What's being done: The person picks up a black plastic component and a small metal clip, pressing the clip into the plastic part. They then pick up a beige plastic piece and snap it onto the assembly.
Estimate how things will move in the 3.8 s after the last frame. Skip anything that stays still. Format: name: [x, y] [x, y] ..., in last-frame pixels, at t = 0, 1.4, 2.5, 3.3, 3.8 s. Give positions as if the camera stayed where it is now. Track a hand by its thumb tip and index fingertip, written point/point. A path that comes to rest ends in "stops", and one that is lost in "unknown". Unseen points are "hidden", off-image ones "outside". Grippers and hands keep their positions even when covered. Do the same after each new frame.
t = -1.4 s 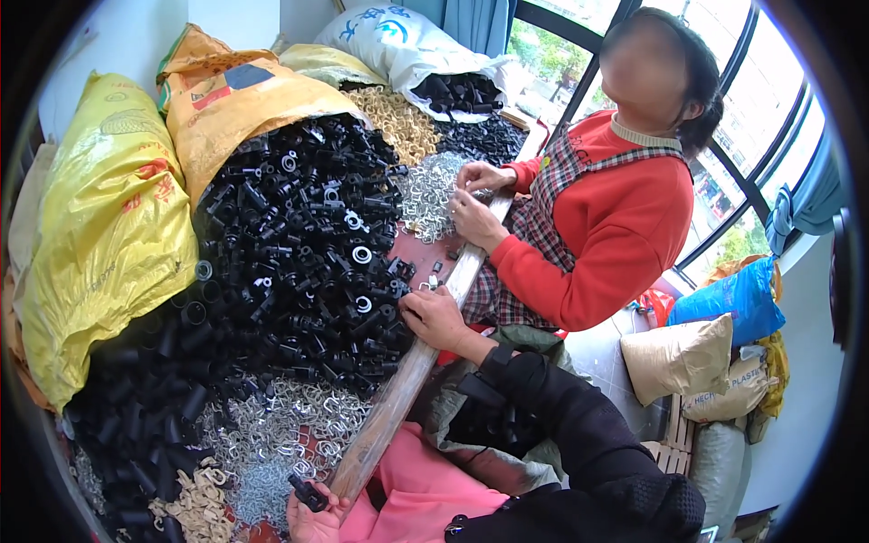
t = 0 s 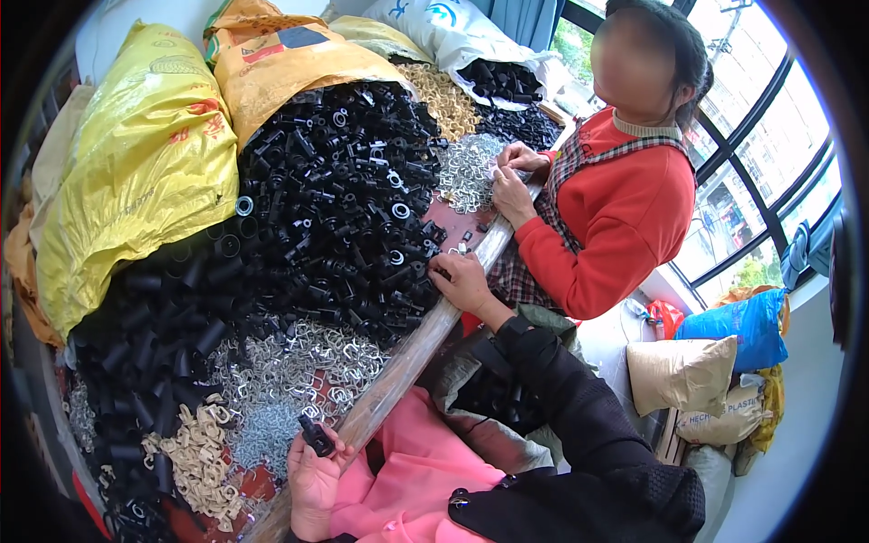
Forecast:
right hand: [434, 274]/[436, 268] [434, 281]/[437, 274] [433, 269]/[434, 262] [446, 254]/[443, 252] [441, 259]/[438, 253]

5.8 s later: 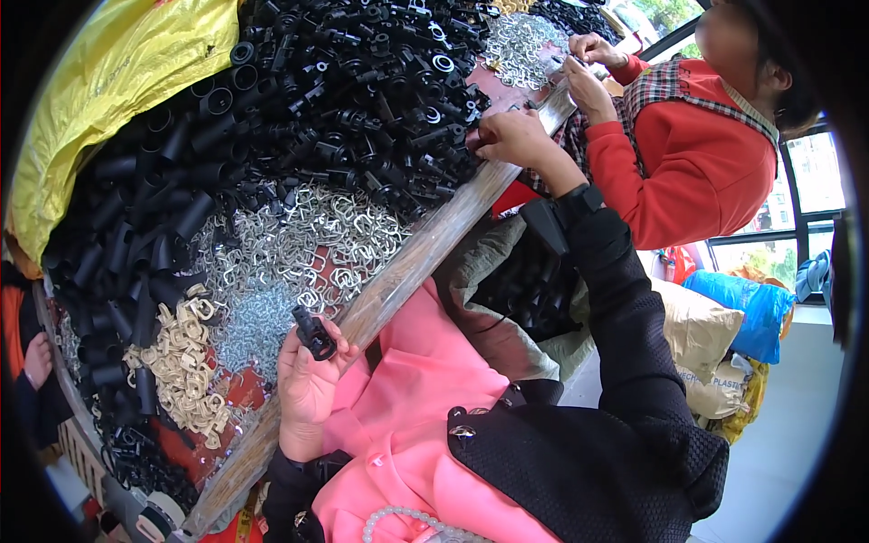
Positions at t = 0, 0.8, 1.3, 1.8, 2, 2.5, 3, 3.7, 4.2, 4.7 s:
right hand: [484, 152]/[488, 140] [515, 130]/[520, 121] [524, 139]/[524, 127] [506, 158]/[511, 142] [503, 148]/[505, 135] [486, 149]/[490, 134] [476, 158]/[475, 138] [473, 161]/[464, 128] [474, 166]/[462, 134] [473, 163]/[460, 135]

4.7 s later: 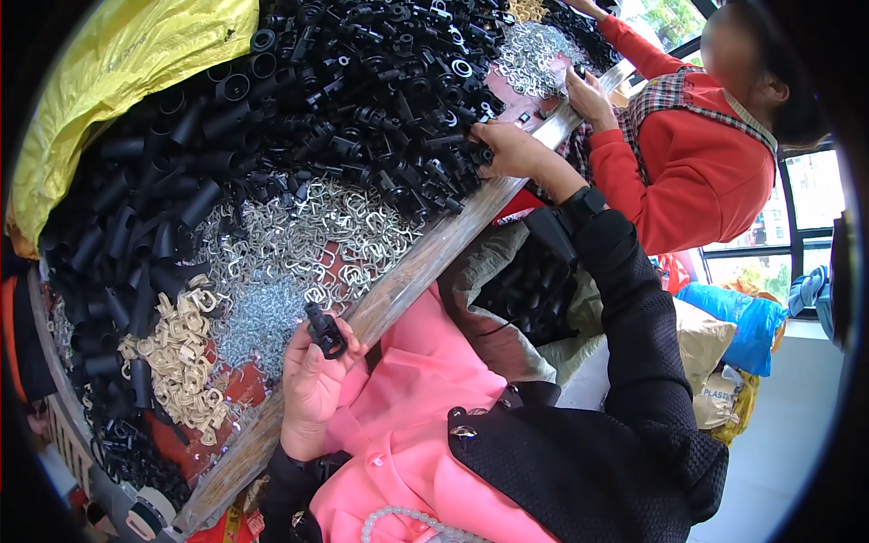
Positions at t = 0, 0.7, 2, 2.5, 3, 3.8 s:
black plastic socket component: [326, 331] [326, 332] [335, 328] [334, 328] [333, 326] [318, 347]
right hand: [483, 167]/[472, 139] [484, 156]/[481, 141] [303, 165]/[289, 141] [416, 350]/[357, 332] [500, 465]/[482, 485] outside

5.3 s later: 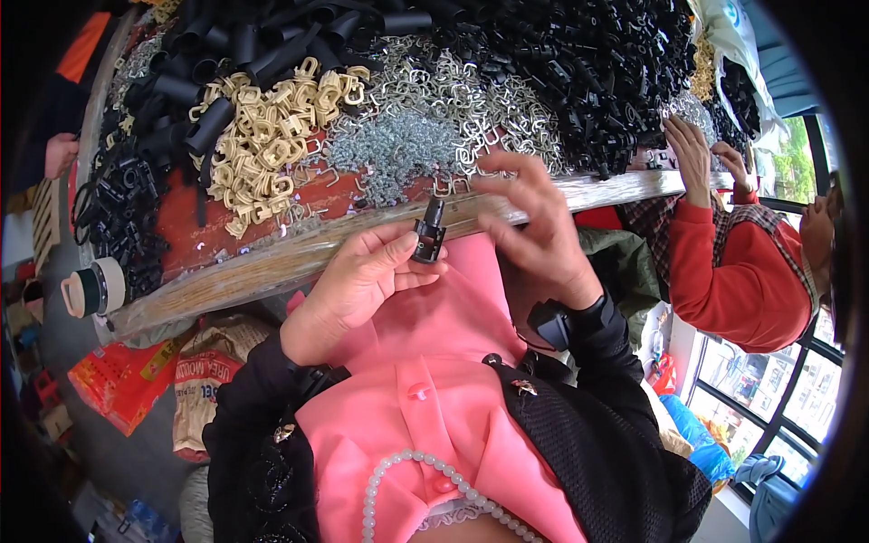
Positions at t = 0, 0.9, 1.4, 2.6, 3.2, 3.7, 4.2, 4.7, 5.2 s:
black plastic socket component: [429, 233] [429, 223] [425, 219] [428, 213] [435, 227] [438, 236] [374, 214] [316, 204] [325, 190]
small metal clip: hidden hidden [514, 145] [449, 213] [447, 234] [444, 252] [379, 223] [321, 212] [331, 200]
left hand: [403, 235]/[430, 227] [405, 224]/[432, 220] [401, 221]/[428, 217] [410, 229]/[425, 203] [413, 232]/[436, 217] [420, 245]/[444, 235] [360, 234]/[381, 214] [308, 221]/[325, 200] unknown
right hand: [480, 227]/[478, 187] [510, 148]/[511, 140] [522, 142]/[515, 132] [453, 220]/[458, 222] [461, 232]/[465, 231] [456, 256]/[460, 247] [411, 216]/[414, 197] [370, 105]/[372, 91] [374, 90]/[376, 78]

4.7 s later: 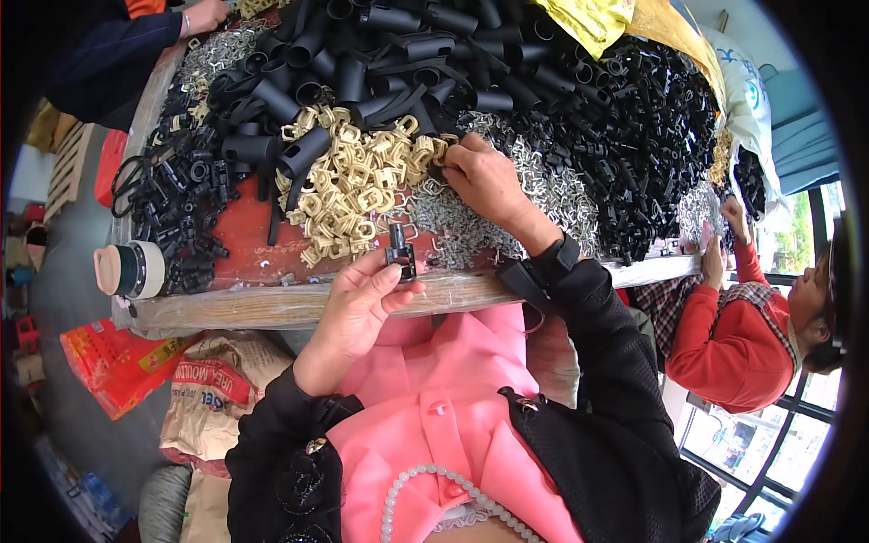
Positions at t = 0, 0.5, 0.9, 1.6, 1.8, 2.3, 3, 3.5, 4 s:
black plastic socket component: [399, 255] [412, 246] [424, 237] [439, 244] [444, 252] [445, 260] [464, 267] [475, 279] [457, 272]
small metal clip: [403, 263] [416, 255] [428, 248] [442, 252] [448, 260] hidden hidden hidden hidden
beige plastic piece: hidden [448, 153] [458, 231] [460, 251] [466, 256] [466, 268] [492, 271] [477, 292] [454, 284]
right hand: [448, 172]/[451, 159] [455, 159]/[458, 148] [467, 220]/[457, 222] [466, 259]/[461, 254] [471, 266]/[461, 264] [470, 277]/[466, 274] [509, 268]/[497, 272] [491, 287]/[481, 288] [523, 209]/[526, 197]

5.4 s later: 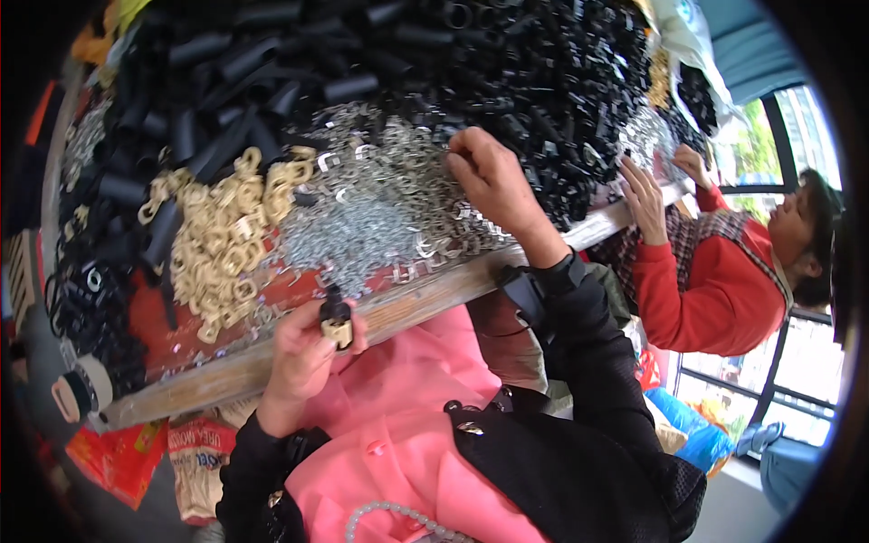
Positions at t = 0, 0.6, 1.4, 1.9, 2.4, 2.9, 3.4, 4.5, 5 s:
black plastic socket component: [335, 316] [328, 310] [333, 310] [337, 311] [340, 310] [339, 308] hidden [321, 330] [255, 369]
beige plastic piece: [337, 333] [329, 326] [334, 326] [338, 328] [340, 328] [340, 326] hidden [322, 348] [261, 382]
right hand: [453, 157]/[456, 149] [456, 168]/[455, 159] [456, 173]/[451, 164] [454, 291]/[443, 281] [423, 165]/[417, 147] [447, 160]/[449, 152] [433, 166]/[427, 156] [433, 160]/[436, 155] [435, 155]/[433, 149]

